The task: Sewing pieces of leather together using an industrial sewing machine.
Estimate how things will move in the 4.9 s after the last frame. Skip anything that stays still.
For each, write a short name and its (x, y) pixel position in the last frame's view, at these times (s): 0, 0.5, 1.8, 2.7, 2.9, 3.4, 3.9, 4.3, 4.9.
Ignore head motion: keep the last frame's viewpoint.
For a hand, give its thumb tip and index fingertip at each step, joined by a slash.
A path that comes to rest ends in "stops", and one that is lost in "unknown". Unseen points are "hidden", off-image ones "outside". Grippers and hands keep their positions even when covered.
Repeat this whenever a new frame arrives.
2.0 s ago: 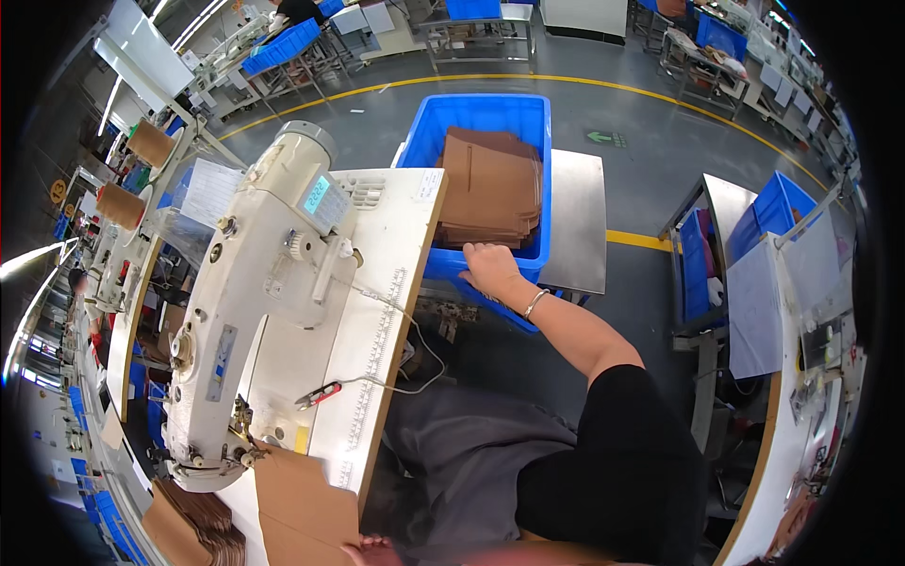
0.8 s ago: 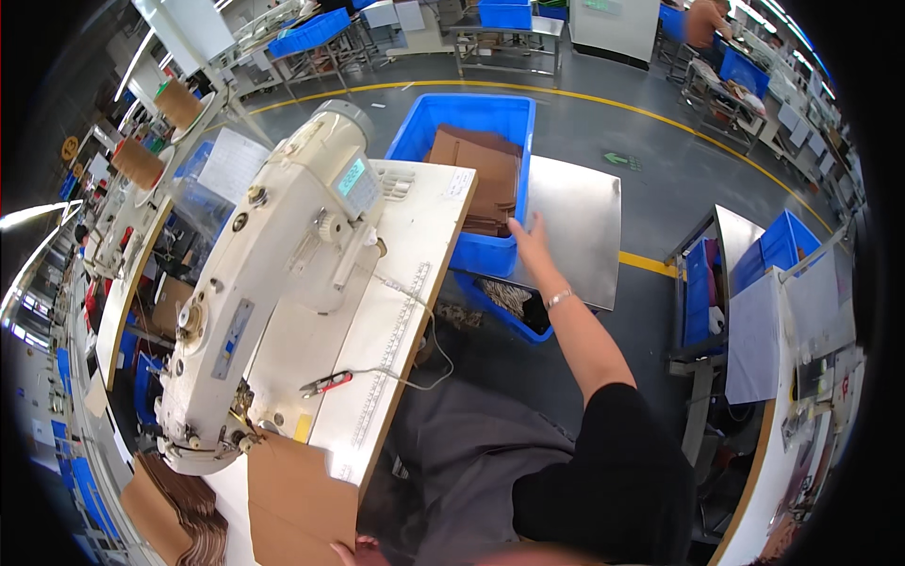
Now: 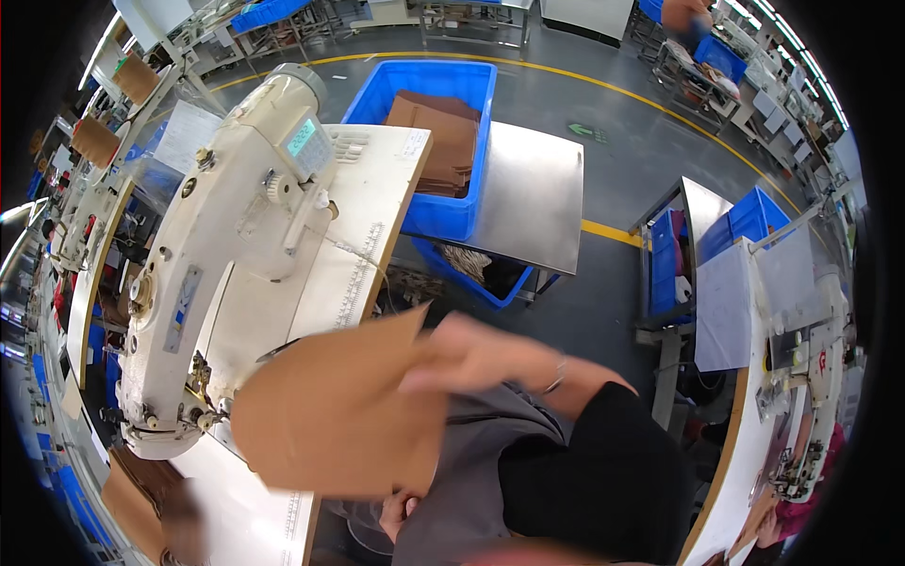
blue plastic bin of leather pieces: (428, 141) (428, 141) (428, 141) (428, 141) (428, 141) (408, 120) (413, 123) (403, 112) (403, 112)
brown leather panel: (344, 410) (590, 189) (542, 211) (535, 180) (500, 145) (479, 134) (483, 145) (536, 199) (514, 210)
left hand: (419, 496)/(414, 489) (403, 483)/(400, 474) (377, 487)/(377, 484) (348, 488)/(356, 488) (350, 492)/(356, 492) (351, 484)/(357, 484) (358, 479)/(362, 480) (358, 479)/(363, 480) (364, 485)/(369, 485)
right hand: (422, 386)/(416, 362) (622, 189)/(618, 187) (571, 248)/(567, 252) (537, 189)/(544, 186) (483, 171)/(497, 171) (442, 159)/(467, 144) (452, 169)/(463, 167) (574, 240)/(559, 249) (557, 245)/(549, 262)

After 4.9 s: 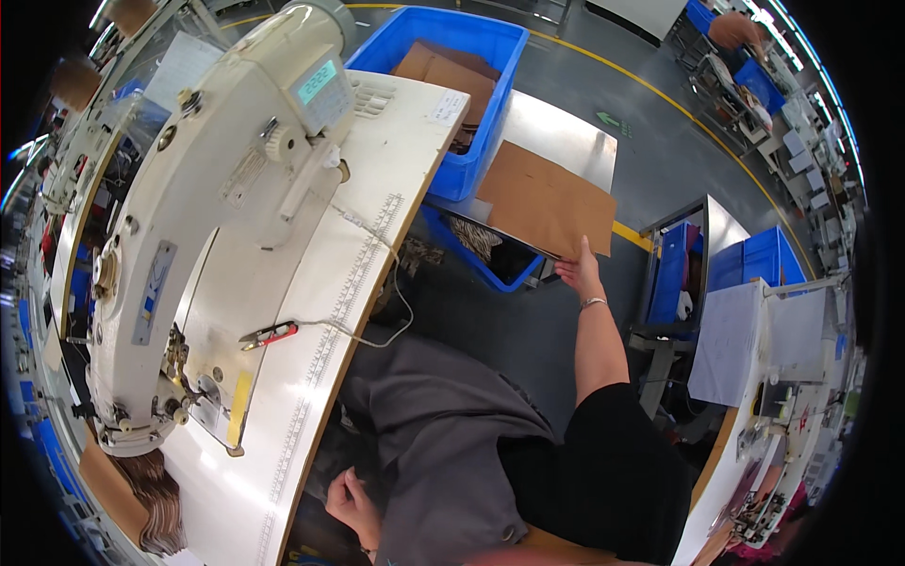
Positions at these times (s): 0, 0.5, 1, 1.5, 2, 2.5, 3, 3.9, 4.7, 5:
brown leather panel: (547, 201) (469, 256) stops
red-handled thread snips: (269, 335) (269, 335) (264, 342) (275, 281) (263, 375) (262, 445) (267, 332) (234, 402) (251, 409) (246, 407)
brown leather panel: hidden hidden (112, 509) (110, 498) (141, 511) (213, 499) (219, 431) (207, 420) stops
left hand: (347, 472)/(351, 471) (342, 487)/(341, 487) (157, 501)/(153, 506) (126, 480)/(129, 482) (207, 517)/(205, 518) (275, 495)/(245, 484) (296, 472)/(253, 451) (235, 417)/(218, 406) (235, 422)/(215, 405) (253, 422)/(214, 401)
right hand: (576, 239)/(563, 255) (521, 222)/(528, 219) (299, 321)/(284, 311) (311, 273)/(291, 245) (296, 351)/(305, 350) (262, 424)/(248, 431) (277, 308)/(252, 319) (231, 381)/(230, 381) (250, 383)/(234, 387) (248, 384)/(228, 386)

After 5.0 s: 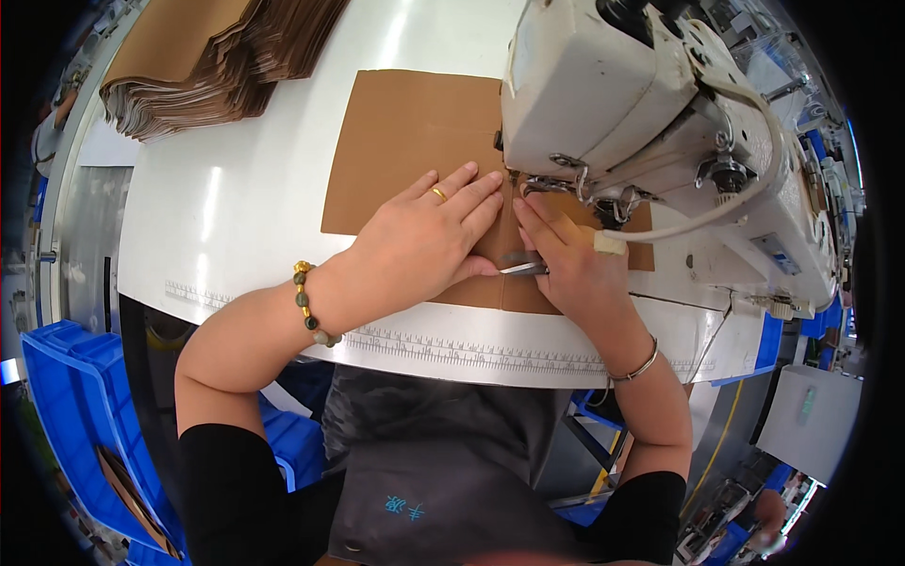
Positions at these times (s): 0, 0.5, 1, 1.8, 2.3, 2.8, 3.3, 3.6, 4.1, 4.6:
red-handled thread snips: (527, 266) (669, 313) hidden hidden hidden hidden hidden (606, 302) (539, 237) (525, 261)
brown leather panel: (488, 195) (470, 192) (459, 187) (458, 190) (459, 189) (457, 188) (469, 190) (486, 191) (501, 193) (503, 195)
left hand: (487, 265)/(495, 191) (490, 261)/(496, 183) (497, 260)/(504, 182) (498, 260)/(503, 182) (496, 261)/(502, 182) (496, 260)/(503, 183) (497, 250)/(505, 178) (492, 186)/(489, 167) (490, 228)/(488, 189) (491, 257)/(480, 164)
right hand: (528, 239)/(519, 209) (667, 265)/(667, 253) (840, 287)/(842, 283) (829, 303)/(820, 298) (833, 299)/(822, 300) (828, 301)/(819, 295) (813, 336)/(807, 319) (611, 276)/(601, 246) (550, 215)/(534, 198) (535, 251)/(502, 216)

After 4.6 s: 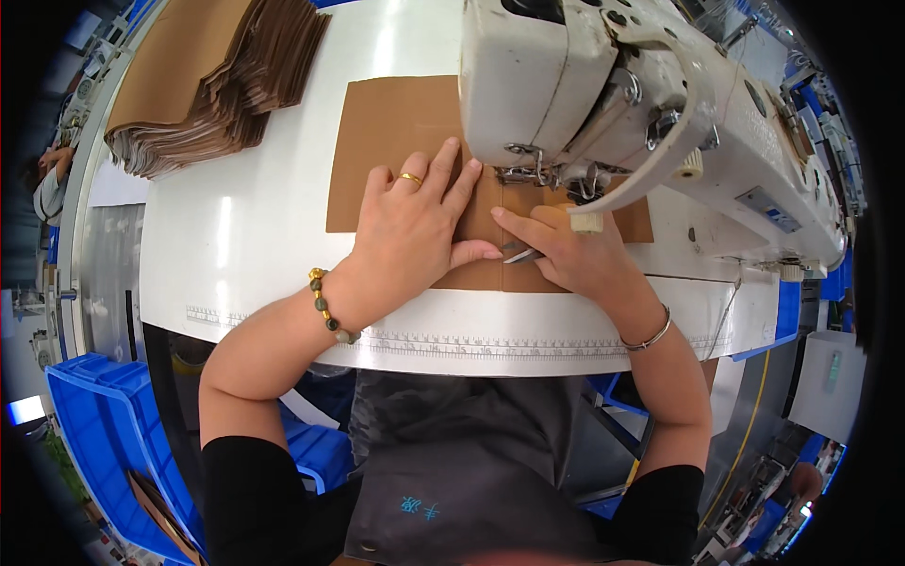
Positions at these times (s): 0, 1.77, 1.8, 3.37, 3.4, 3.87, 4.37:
red-handled thread snips: (525, 253) (497, 298) (493, 302) (523, 299) (523, 299) (501, 321) (564, 294)
brown leather panel: (489, 191) (438, 296) (438, 296) (442, 281) (442, 281) (306, 303) (178, 283)
left hand: (489, 253)/(468, 165) (410, 348)/(398, 300) (409, 338)/(399, 301) (260, 360)/(252, 352) (259, 359)/(251, 352) (337, 336)/(277, 279) (168, 304)/(151, 260)
right hand: (535, 242)/(496, 212) (503, 316)/(506, 279) (494, 320)/(501, 285) (503, 306)/(516, 290) (502, 306)/(515, 291) (481, 330)/(488, 313) (551, 305)/(560, 287)

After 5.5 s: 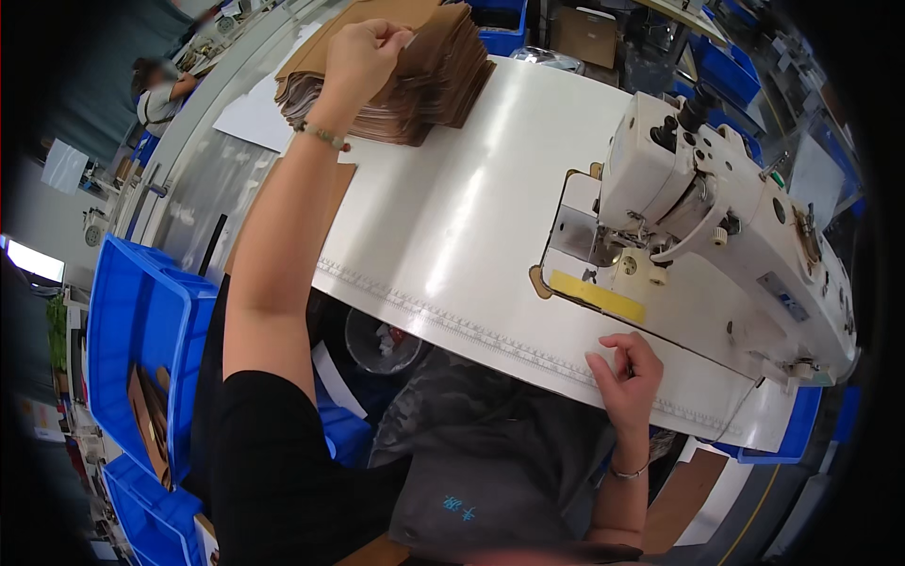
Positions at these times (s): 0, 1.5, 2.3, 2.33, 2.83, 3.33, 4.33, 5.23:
red-handled thread snips: (626, 368) (627, 300) (593, 315) (595, 314) (600, 307) hidden hidden (608, 308)
brown leather panel: (361, 35) (590, 251) (586, 245) (586, 245) (583, 241) (579, 247) (572, 251) (586, 242)
left hand: (414, 43)/(406, 43) (563, 317)/(586, 265) (565, 262)/(581, 250) (565, 260)/(579, 247) (568, 302)/(590, 252) (575, 299)/(591, 254) (579, 299)/(591, 253) (572, 316)/(588, 254)
right hand: (588, 358)/(605, 348) (644, 290)/(647, 278) (614, 306)/(598, 272) (617, 306)/(600, 271) (616, 293)/(608, 270) unknown

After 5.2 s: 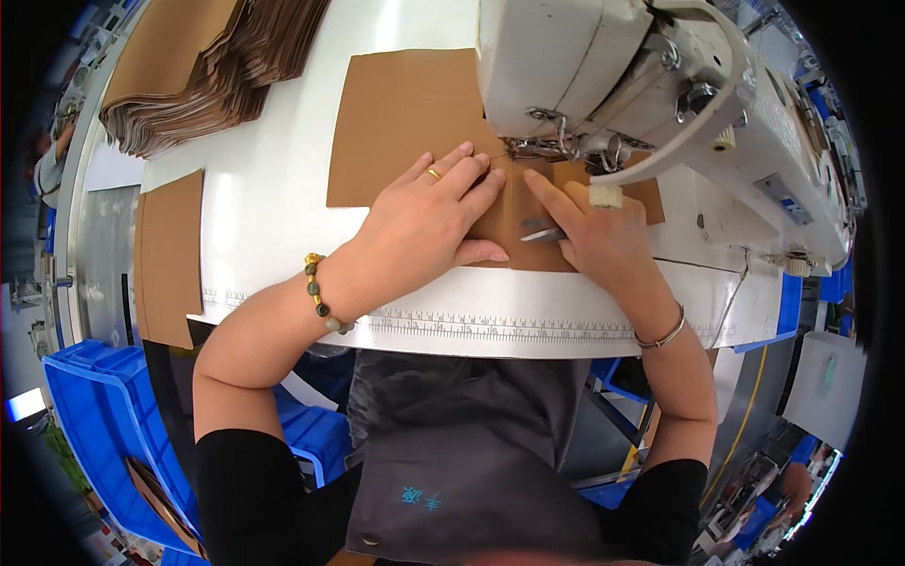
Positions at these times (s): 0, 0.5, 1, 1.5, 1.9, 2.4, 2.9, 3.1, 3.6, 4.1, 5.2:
red-handled thread snips: (544, 231) (532, 242) (534, 236) (590, 221) (565, 249) (452, 265) (429, 271) (423, 270) (430, 259) (479, 229) (479, 217)
brown leather panel: (492, 160) (497, 151) (495, 148) (487, 145) (425, 220) (407, 257) (407, 260) (407, 258) (401, 257) (389, 257) (170, 212)
left hand: (499, 257)/(498, 174) (498, 245)/(496, 164) (500, 241)/(499, 157) (501, 237)/(498, 156) (412, 331)/(410, 249) (380, 283)/(369, 278) (378, 270)/(366, 259) (381, 276)/(370, 264) (352, 284)/(342, 274) (271, 343)/(262, 335) (63, 308)/(73, 293)
right hand: (564, 218)/(529, 170) (542, 230)/(518, 196) (538, 228)/(519, 193) (564, 216)/(538, 195) (554, 250)/(539, 220) (454, 282)/(453, 255) (437, 286)/(440, 267) (432, 287)/(440, 270) (442, 271)/(450, 262) (468, 236)/(475, 228) (484, 233)/(484, 222)

